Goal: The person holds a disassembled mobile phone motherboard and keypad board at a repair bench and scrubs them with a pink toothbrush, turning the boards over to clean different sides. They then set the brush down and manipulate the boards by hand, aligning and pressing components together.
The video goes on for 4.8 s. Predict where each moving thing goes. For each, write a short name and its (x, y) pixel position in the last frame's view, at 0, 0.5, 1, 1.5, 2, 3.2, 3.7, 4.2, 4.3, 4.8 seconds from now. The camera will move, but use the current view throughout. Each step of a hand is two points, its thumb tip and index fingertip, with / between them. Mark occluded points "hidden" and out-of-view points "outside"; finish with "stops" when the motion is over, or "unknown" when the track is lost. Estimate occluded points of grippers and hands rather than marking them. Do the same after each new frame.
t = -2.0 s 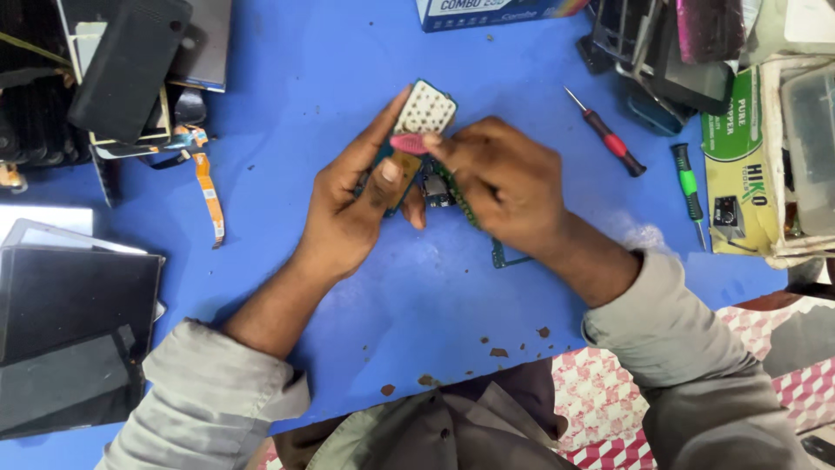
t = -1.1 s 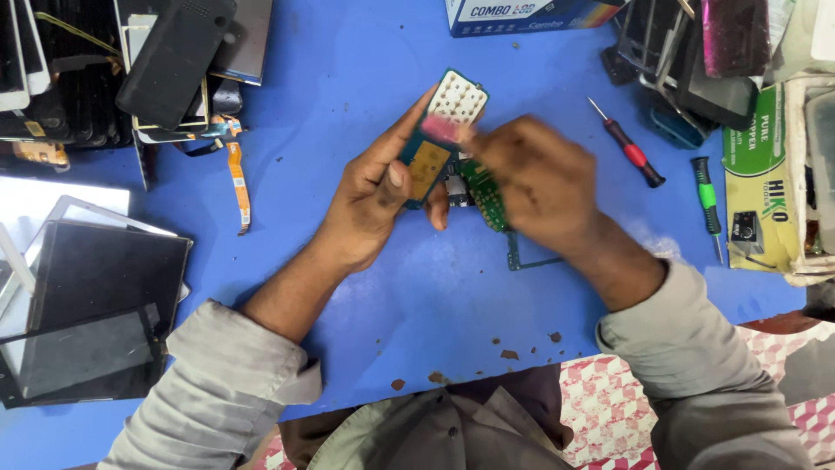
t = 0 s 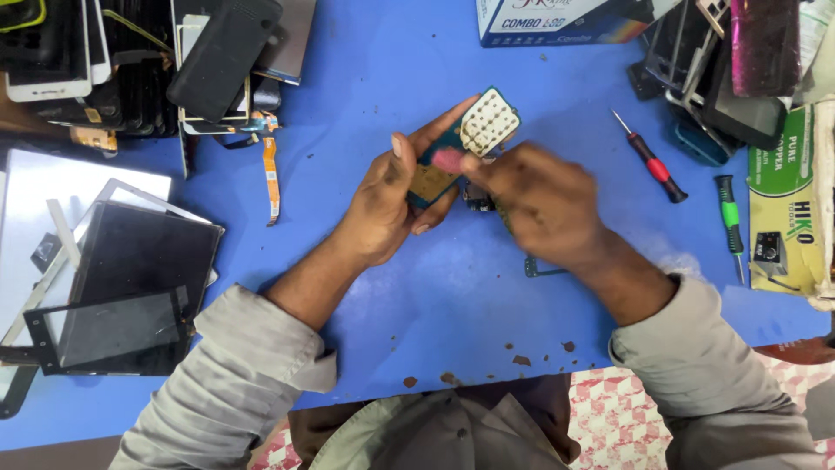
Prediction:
teal phone motherboard with white keypad: (461, 148) (471, 127) (479, 140) (482, 133) (480, 138) (475, 131) (475, 120) (459, 105) (458, 108) (459, 114)
pink toothbrush: (450, 161) (470, 141) (434, 185) (439, 173) (459, 158) (436, 176) (483, 120) (428, 179) (459, 144) (446, 163)
left hand: (390, 136)/(473, 109) (385, 132)/(477, 109) (391, 137)/(485, 118) (395, 134)/(486, 109) (394, 139)/(491, 110) (397, 132)/(483, 111) (421, 132)/(472, 103) (394, 118)/(447, 91) stops
right hand: (513, 176)/(480, 152) (508, 169)/(474, 148) (495, 191)/(458, 177) (497, 184)/(463, 172) (507, 172)/(479, 149) (507, 183)/(467, 162) (518, 162)/(501, 171) (499, 183)/(457, 166) (510, 168)/(467, 146) (508, 174)/(467, 155)

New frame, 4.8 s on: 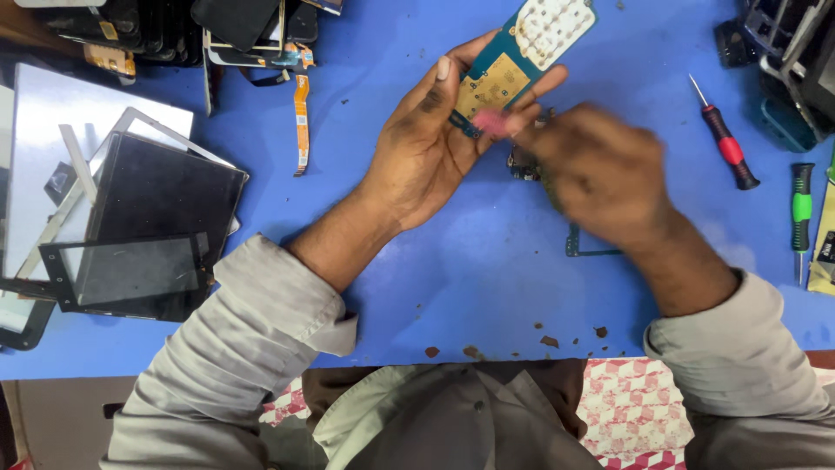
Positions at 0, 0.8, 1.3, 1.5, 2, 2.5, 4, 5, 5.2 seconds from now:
teal phone motherboard with white keypad: (518, 65) (531, 76) (533, 78) (539, 73) (510, 84) (525, 98) (538, 95) (531, 99) (527, 97)
pink toothbrush: (493, 123) (550, 74) (553, 81) (553, 91) (608, 56) (565, 67) (560, 76) (518, 107) (471, 154)
left hand: (441, 61)/(510, 37) (460, 85)/(520, 61) (504, 133)/(525, 62) (487, 106)/(530, 65) (524, 141)/(497, 35) (514, 136)/(528, 64) (467, 103)/(532, 75) (398, 67)/(542, 72) (386, 68)/(539, 62)
right hand: (561, 141)/(520, 114) (597, 105)/(590, 82) (577, 116)/(572, 80) (588, 116)/(584, 87) (616, 98)/(619, 63) (591, 114)/(578, 81) (591, 113)/(589, 97) (539, 143)/(522, 124) (539, 172)/(494, 154)

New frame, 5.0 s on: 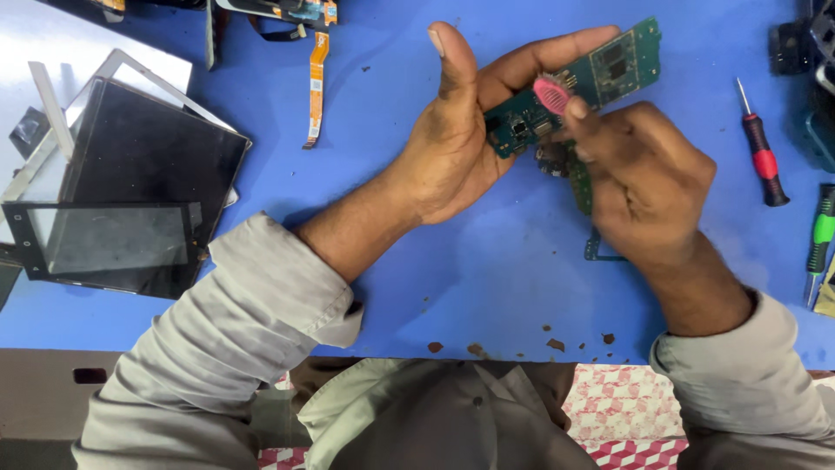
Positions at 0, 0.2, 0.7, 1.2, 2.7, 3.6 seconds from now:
teal phone motherboard with white keypad: (574, 87) (570, 86) (597, 61) (579, 50) (560, 75) (577, 94)
pink toothbrush: (555, 95) (495, 141) (522, 130) (518, 131) hidden (635, 76)
left hand: (433, 35)/(586, 59) (421, 35)/(583, 46) (532, 69)/(571, 34) (511, 54)/(548, 20) (509, 50)/(551, 35) (520, 83)/(566, 74)
right hand: (570, 137)/(558, 115) (563, 167)/(521, 144) (574, 151)/(544, 136) (567, 141)/(557, 131) (791, 110)/(767, 129) (654, 116)/(658, 116)

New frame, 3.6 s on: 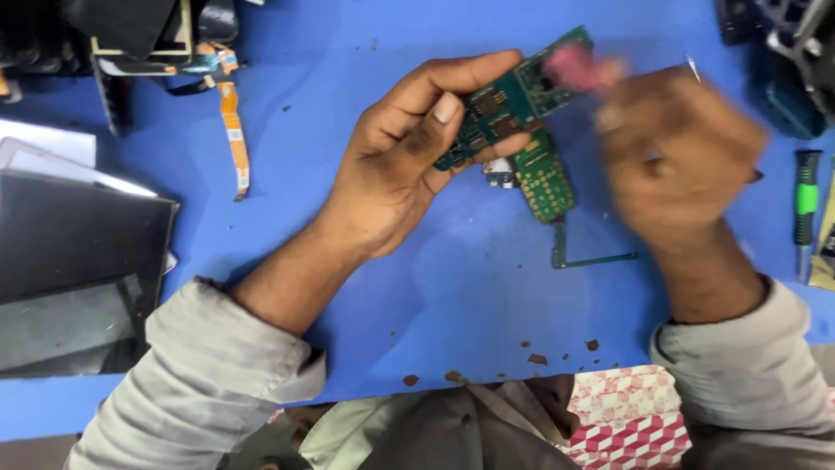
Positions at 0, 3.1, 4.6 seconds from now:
teal phone motherboard with white keypad: (511, 102) (541, 62) (409, 98)
pink toothbrush: (577, 69) hidden (469, 80)
left hand: (448, 101)/(499, 81) (510, 67)/(546, 17) (368, 97)/(405, 78)
right hand: (604, 107)/(606, 109) (567, 85)/(570, 88) (525, 119)/(511, 88)

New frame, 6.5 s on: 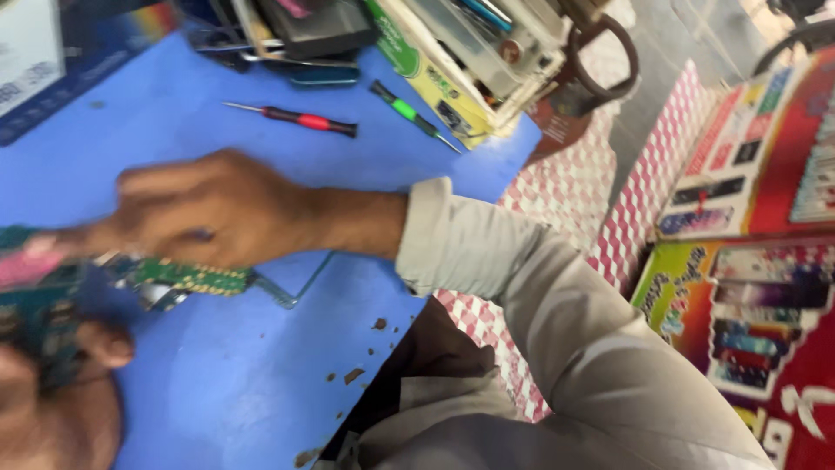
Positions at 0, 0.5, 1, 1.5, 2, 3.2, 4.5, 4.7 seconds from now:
teal phone motherboard with white keypad: (33, 307) (51, 312) (47, 295) (53, 304) (45, 306) (48, 313) (43, 317) (48, 312)
pink toothbrush: (31, 262) (44, 259) (34, 301) (45, 324) (80, 259) (85, 291) (92, 283) (80, 242)
left hand: (3, 370)/(62, 322) (19, 370)/(88, 344) (14, 358)/(87, 321) (18, 366)/(79, 316) (11, 358)/(62, 319) (32, 357)/(75, 347) (22, 348)/(72, 291) (28, 355)/(66, 301)
right hand: (149, 256)/(101, 254) (138, 260)/(104, 256) (148, 261)/(108, 275) (152, 295)/(94, 302) (141, 257)/(113, 230) (134, 293)/(117, 271) (142, 273)/(133, 248) (131, 262)/(120, 240)

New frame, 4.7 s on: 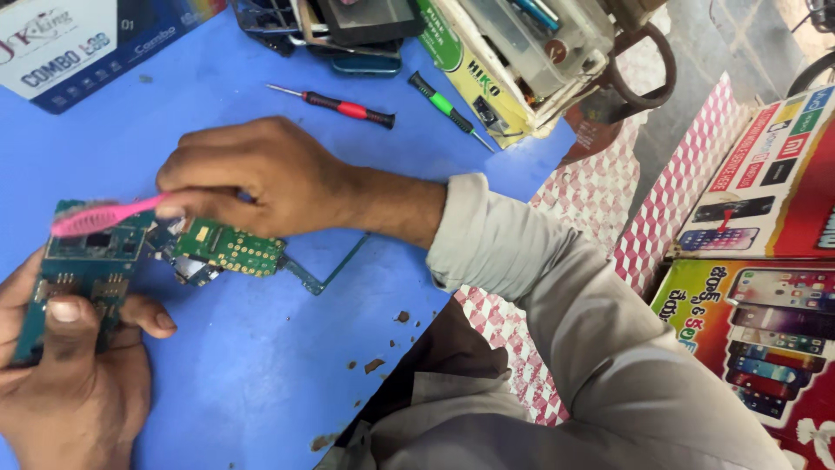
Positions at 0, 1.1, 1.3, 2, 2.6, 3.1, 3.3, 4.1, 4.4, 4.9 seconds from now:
teal phone motherboard with white keypad: (86, 278) (81, 279) (77, 276) (137, 243) (103, 237) (109, 236) (109, 235) (111, 234) (115, 231) (123, 237)
pink toothbrush: (120, 213) (110, 231) (111, 193) (225, 109) (246, 119) (254, 108) stops
small dark scalpel blade: (311, 173) (311, 173) (311, 173) (311, 173) (311, 173) (311, 173) (321, 175) (319, 173) (317, 162) (217, 130)
left hand: (66, 318)/(101, 269) (61, 320)/(104, 304) (57, 338)/(107, 304) (85, 261)/(136, 217) (56, 259)/(103, 226) (65, 256)/(111, 228) (62, 254)/(107, 227) (66, 247)/(112, 226) (71, 241)/(126, 236) (40, 254)/(119, 219)
right hand: (168, 236)/(158, 214) (160, 236)/(143, 210) (178, 205)/(152, 184) (244, 135)/(276, 127) (259, 121)/(242, 110) (321, 164)/(313, 135) (353, 166)/(342, 136) (352, 166)/(339, 145) (355, 159)/(336, 141) (263, 116)/(258, 116)

